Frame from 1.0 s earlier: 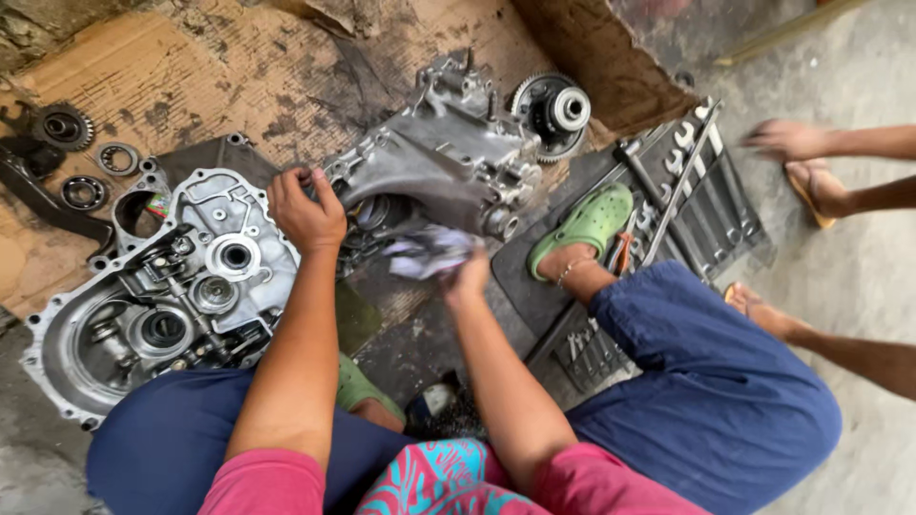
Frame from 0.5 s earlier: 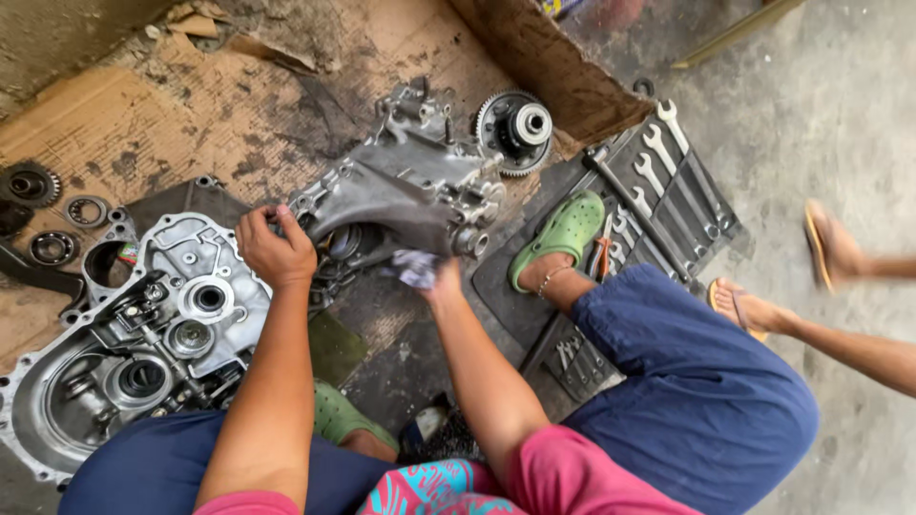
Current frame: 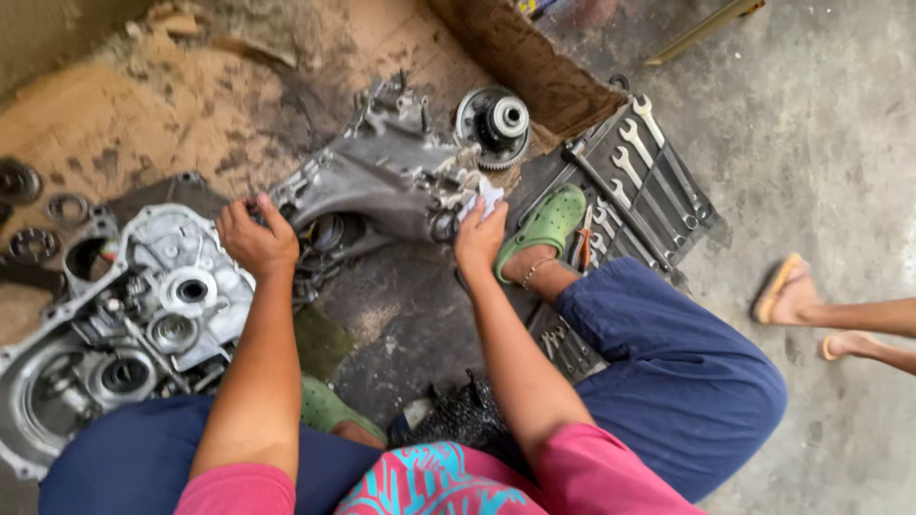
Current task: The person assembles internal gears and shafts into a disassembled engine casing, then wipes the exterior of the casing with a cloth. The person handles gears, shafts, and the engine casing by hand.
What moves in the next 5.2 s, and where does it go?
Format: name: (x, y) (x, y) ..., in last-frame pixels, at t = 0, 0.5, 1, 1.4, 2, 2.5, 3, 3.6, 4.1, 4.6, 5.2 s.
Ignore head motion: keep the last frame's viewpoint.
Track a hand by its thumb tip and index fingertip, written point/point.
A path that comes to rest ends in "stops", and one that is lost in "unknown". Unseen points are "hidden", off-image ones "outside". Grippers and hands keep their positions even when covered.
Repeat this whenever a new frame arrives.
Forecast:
crumpled white cloth: (485, 199) (462, 232) (479, 242) (459, 250) (433, 256) (510, 200) (458, 240) (489, 162) (472, 144) (483, 135) (540, 134)
right hand: (480, 188)/(492, 190) (480, 206)/(487, 210) (480, 240)/(478, 231) (465, 254)/(467, 236) (467, 232)/(452, 228) (516, 205)/(529, 186) (456, 226)/(462, 223) (478, 162)/(493, 142) (495, 119)/(499, 120) (485, 122)/(499, 117) (547, 131)/(566, 113)

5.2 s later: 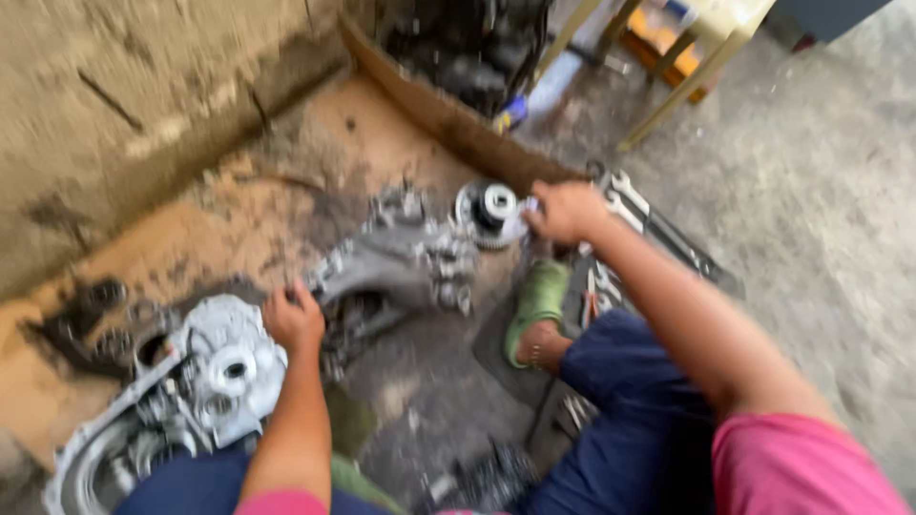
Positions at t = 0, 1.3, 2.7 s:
crumpled white cloth: (522, 217) (463, 262) (468, 239)
left hand: (298, 271)/(291, 284) (275, 314)/(269, 326) (270, 317)/(266, 331)
right hand: (527, 214)/(541, 199) (464, 266)/(459, 255) (464, 266)/(455, 256)

